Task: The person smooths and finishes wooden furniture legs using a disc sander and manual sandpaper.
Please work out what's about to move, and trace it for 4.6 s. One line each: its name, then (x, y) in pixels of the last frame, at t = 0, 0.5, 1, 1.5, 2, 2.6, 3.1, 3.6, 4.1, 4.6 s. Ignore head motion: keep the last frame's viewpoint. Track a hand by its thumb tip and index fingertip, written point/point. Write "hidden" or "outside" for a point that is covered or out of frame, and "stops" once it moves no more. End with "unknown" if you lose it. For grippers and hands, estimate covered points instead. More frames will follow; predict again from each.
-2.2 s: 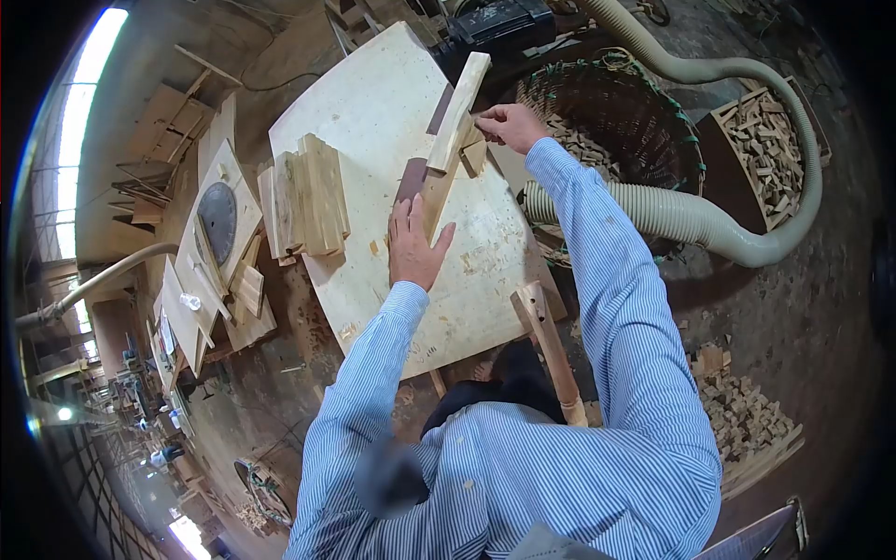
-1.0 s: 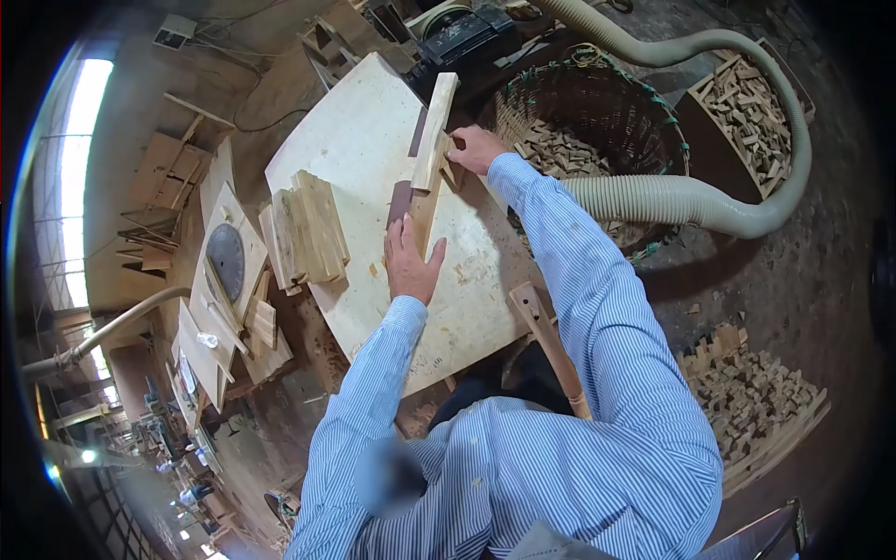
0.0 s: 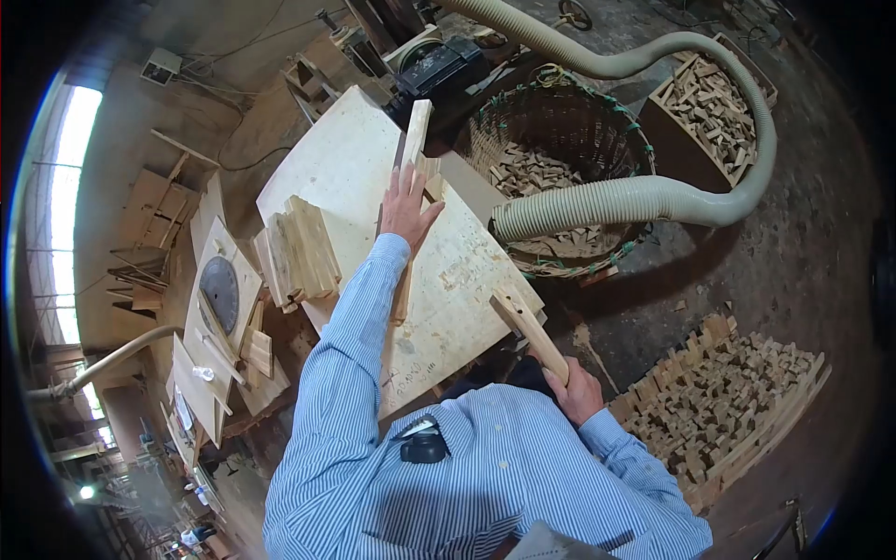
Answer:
sliding plywood machine table with wooden fence and handle: (392, 252) (388, 245) (367, 204) (345, 174) (349, 187) (370, 223) (375, 246) stops
short wooden furniture leg: hidden hidden hidden hidden hidden hidden (257, 261) (261, 255) (255, 268) (342, 211)
right hand: (548, 373)/(563, 361) (541, 366)/(556, 357) (498, 308)/(516, 304) (466, 259)/(485, 259) (475, 275)/(494, 273) (519, 332)/(535, 329) (535, 352)/(548, 347) stops

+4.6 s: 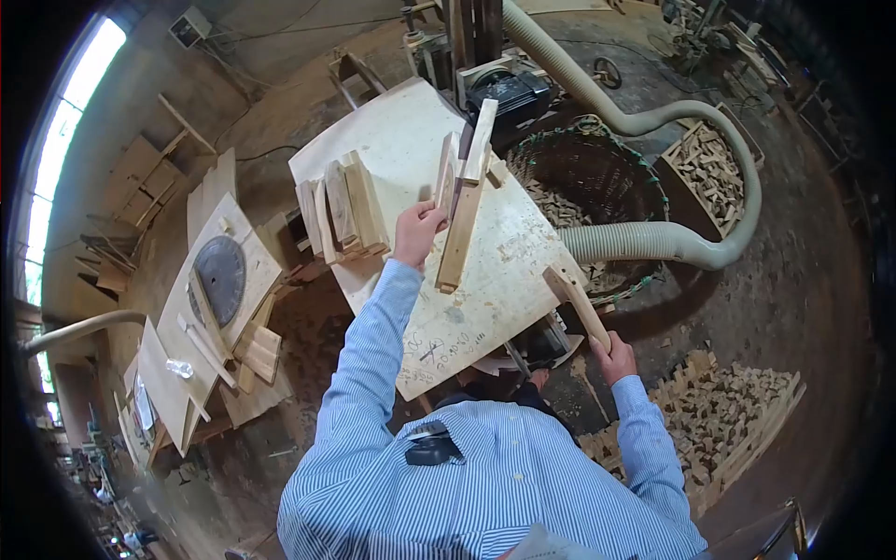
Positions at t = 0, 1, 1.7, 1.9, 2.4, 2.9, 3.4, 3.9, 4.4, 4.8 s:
sliding plywood machine table with wooden fence and handle: (437, 235) (440, 228) (444, 219) stops
short wooden furniture leg: (445, 176) (463, 153) (463, 147) (464, 144) (461, 147) (462, 145) (465, 152) (466, 146) stops
left hand: (441, 208)/(444, 207) (460, 168)/(453, 160) (459, 161)/(452, 150) (459, 157)/(452, 146) (460, 155)/(450, 144) (457, 162)/(448, 152) (452, 168)/(442, 159) (463, 161)/(454, 156) (464, 155)/(453, 150) (463, 152)/(452, 148)

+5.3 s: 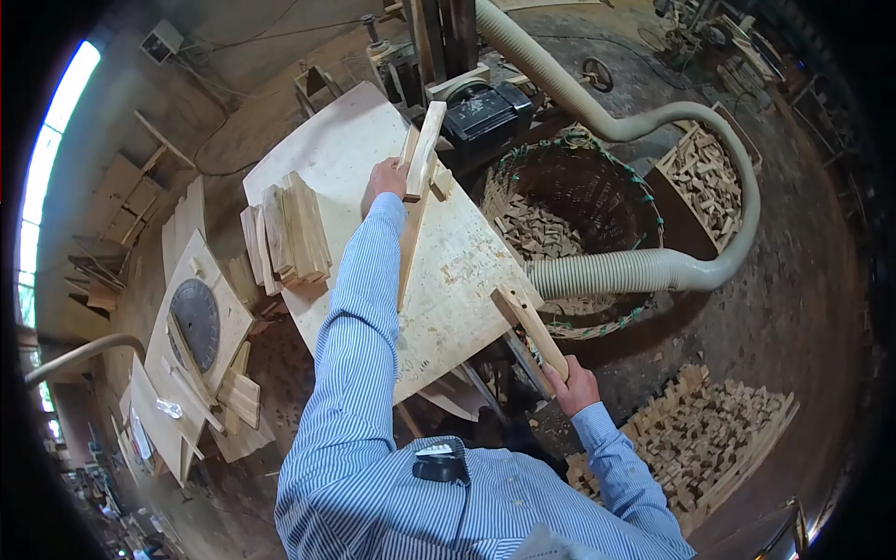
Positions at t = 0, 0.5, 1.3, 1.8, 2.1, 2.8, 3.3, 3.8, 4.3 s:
sliding plywood machine table with wooden fence and handle: (392, 241) (382, 233) (390, 228) (390, 226) (392, 228) (393, 235) (385, 233) (384, 235) (417, 229)
short wooden furniture leg: (406, 155) (406, 153) (413, 156) (413, 151) (411, 148) (407, 152) (402, 152) (385, 161) (488, 346)
left hand: (407, 162)/(397, 159) (405, 166)/(397, 156) (414, 160)/(406, 155) (413, 155)/(407, 151) (412, 153)/(405, 149) (409, 149)/(405, 146) (405, 156)/(397, 146) (385, 164)/(386, 166) (469, 333)/(481, 339)
right hand: (548, 368)/(561, 367) (552, 371)/(565, 368) (552, 375)/(567, 375) (549, 374)/(564, 373) (547, 373)/(561, 371) (547, 369)/(559, 367) (551, 372)/(564, 369) (555, 374)/(570, 374) (519, 334)/(523, 303)

